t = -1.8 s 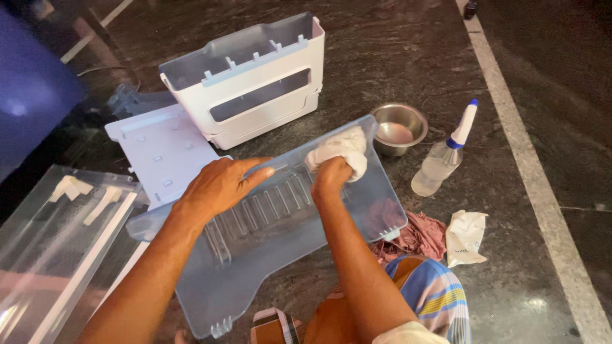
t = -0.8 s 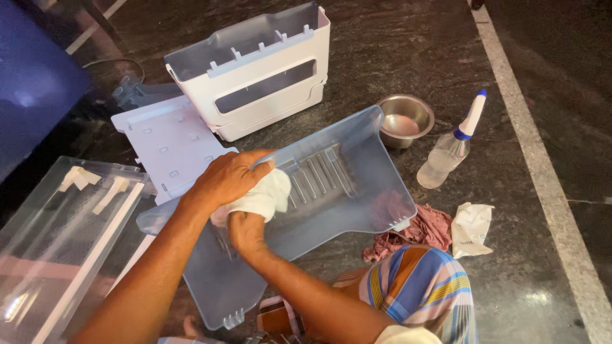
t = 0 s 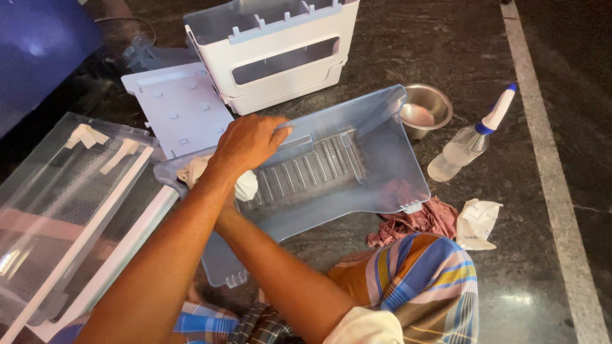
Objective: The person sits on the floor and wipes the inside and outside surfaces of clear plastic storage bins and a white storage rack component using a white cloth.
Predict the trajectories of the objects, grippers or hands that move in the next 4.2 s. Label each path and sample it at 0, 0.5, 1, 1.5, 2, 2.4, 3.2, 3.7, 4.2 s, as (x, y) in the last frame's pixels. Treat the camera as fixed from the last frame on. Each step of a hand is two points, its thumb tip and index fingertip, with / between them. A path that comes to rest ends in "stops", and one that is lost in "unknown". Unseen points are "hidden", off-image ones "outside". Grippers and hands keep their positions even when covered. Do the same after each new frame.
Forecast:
clear blue-tinted plastic bin: (298, 182) (296, 189) (304, 192) (295, 187) (285, 186) (278, 185) (276, 185) (277, 184) (277, 178)
white cloth with dark trim: (229, 179) (207, 172) (216, 182) (229, 184) (232, 182) (227, 175) (235, 181) (229, 178) (225, 179)
left hand: (287, 130)/(285, 122) (289, 137)/(285, 129) (285, 148)/(287, 133) (192, 176)/(180, 161) (188, 191)/(177, 164) (190, 175)/(177, 156) (189, 173)/(176, 147) (190, 174)/(178, 148) (189, 165)/(179, 149)
right hand: (204, 171)/(199, 171) (203, 175)/(198, 176) (214, 184)/(210, 183) (218, 181)/(215, 179) (218, 184)/(216, 183) (210, 188)/(210, 184) (227, 203)/(228, 197) (221, 206)/(220, 193) (211, 200)/(205, 189)

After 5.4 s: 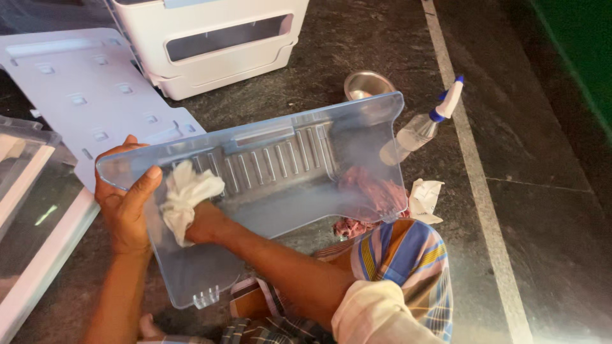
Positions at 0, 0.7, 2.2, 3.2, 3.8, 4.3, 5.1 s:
clear blue-tinted plastic bin: (270, 186) (276, 195) (283, 179) (293, 176) (302, 172) (296, 173) (291, 177)
white cloth with dark trim: (186, 196) (191, 227) (207, 207) (207, 209) (214, 184) (214, 188) (204, 209)
left hand: (158, 176)/(139, 157) (166, 179)/(147, 157) (179, 199)/(156, 165) (179, 203)/(165, 157) (189, 197)/(167, 153) (186, 198)/(170, 153) (181, 198)/(169, 153)
right hand: (177, 222)/(166, 205) (187, 250)/(176, 231) (202, 225)/(193, 207) (211, 226)/(207, 215) (218, 198)/(222, 183) (225, 200)/(219, 189) (203, 227)/(216, 227)

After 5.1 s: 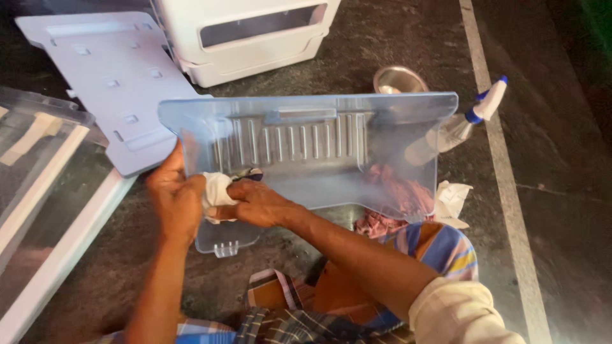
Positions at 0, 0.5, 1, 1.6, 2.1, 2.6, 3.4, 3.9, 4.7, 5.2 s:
clear blue-tinted plastic bin: (311, 162) (310, 165) (308, 165) (303, 158) (311, 164) (308, 158) (294, 158) (297, 160) (287, 163) (290, 162)
white cloth with dark trim: (220, 191) (223, 196) (301, 153) (326, 129) (273, 139) (232, 161) (224, 180) (230, 180) (290, 182) (289, 186)
left hand: (198, 179)/(188, 131) (202, 184)/(188, 134) (200, 182)/(183, 134) (196, 181)/(178, 131) (197, 185)/(179, 137) (198, 182)/(180, 132) (188, 185)/(174, 135) (187, 183)/(170, 134) (177, 167)/(159, 134) (176, 190)/(154, 152)
right hand: (219, 209)/(231, 210) (225, 224)/(244, 216) (266, 163)/(278, 162) (293, 152)/(294, 145) (286, 147)/(282, 139) (248, 166)/(241, 163) (244, 180)/(236, 176) (244, 192)/(239, 179) (275, 205)/(283, 186) (291, 215)/(275, 191)

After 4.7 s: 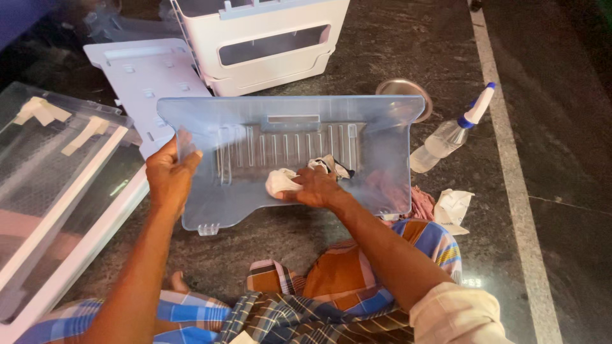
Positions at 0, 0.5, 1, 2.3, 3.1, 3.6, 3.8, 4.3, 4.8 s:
clear blue-tinted plastic bin: (292, 158) (293, 156) (289, 154) (246, 103) (278, 100) (332, 115) (315, 111) (353, 122) (326, 123)
white cloth with dark trim: (296, 177) (295, 180) (292, 179) (226, 122) (262, 161) (250, 169) (246, 169) (286, 97) (270, 172)
left hand: (197, 157)/(185, 129) (195, 173)/(180, 144) (216, 206)/(171, 188) (200, 101)/(203, 106) (228, 104)/(217, 93) (274, 67)/(271, 36) (257, 97)/(259, 44) (280, 125)/(294, 58) (260, 124)/(276, 56)
right hand: (281, 196)/(291, 182) (296, 206)/(282, 184) (295, 201)/(279, 183) (226, 163)/(227, 125) (268, 170)/(267, 171) (249, 181)/(251, 169) (249, 185)/(251, 174) (277, 126)/(282, 108) (269, 184)/(272, 181)

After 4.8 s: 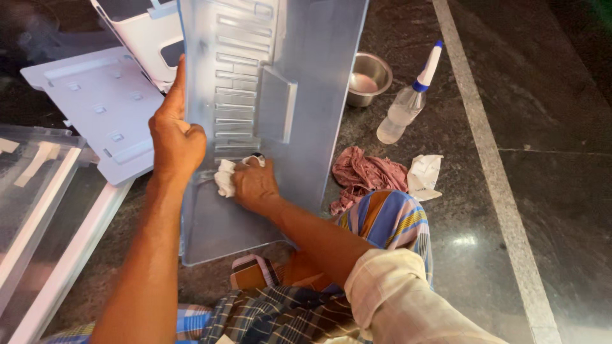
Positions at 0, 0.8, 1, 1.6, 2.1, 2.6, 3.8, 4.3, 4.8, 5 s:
clear blue-tinted plastic bin: (258, 119) (306, 129) (301, 118) (260, 110) (244, 107) (241, 115) (257, 104) (247, 110) (252, 114) (253, 121)
white cloth with dark trim: (229, 176) (279, 116) (258, 161) (213, 178) (203, 193) (204, 223) (222, 188) (225, 220) (229, 155) (225, 196)
left hand: (191, 132)/(184, 60) (248, 129)/(279, 76) (241, 131)/(268, 76) (190, 140)/(195, 80) (173, 144)/(168, 84) (174, 142)/(171, 82) (180, 141)/(173, 88) (181, 143)/(177, 86) (187, 144)/(190, 86) (188, 144)/(193, 85)
right hand: (230, 188)/(233, 184) (263, 127)/(269, 119) (226, 177)/(226, 164) (213, 187)/(213, 184) (198, 193)/(199, 187) (189, 215)/(187, 203) (220, 184)/(222, 175) (215, 205)/(212, 190) (223, 185)/(220, 158) (223, 189)/(213, 168)

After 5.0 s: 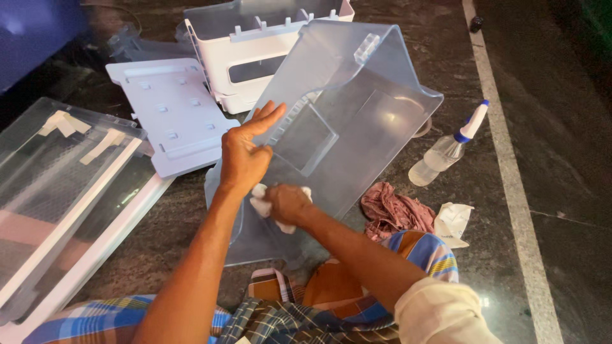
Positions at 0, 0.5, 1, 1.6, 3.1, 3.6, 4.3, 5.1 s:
clear blue-tinted plastic bin: (323, 143) (324, 149) (319, 149) (295, 182) (288, 191) (290, 192) (292, 191) (297, 197)
white cloth with dark trim: (271, 204) (276, 204) (284, 221) (392, 101) (339, 126) (289, 137) (322, 122) (239, 176)
left hand: (261, 152)/(282, 104) (275, 159)/(303, 115) (284, 151)/(315, 114) (293, 170)/(326, 141) (244, 195)/(232, 168) (221, 185)/(219, 165) (215, 182)/(209, 161) (218, 182)/(215, 163)
right hand: (270, 198)/(265, 177) (281, 216)/(266, 203) (285, 206)/(281, 194) (415, 71)/(403, 52) (327, 118)/(329, 110) (294, 136)/(297, 127) (312, 123)/(329, 114) (260, 174)/(255, 150)

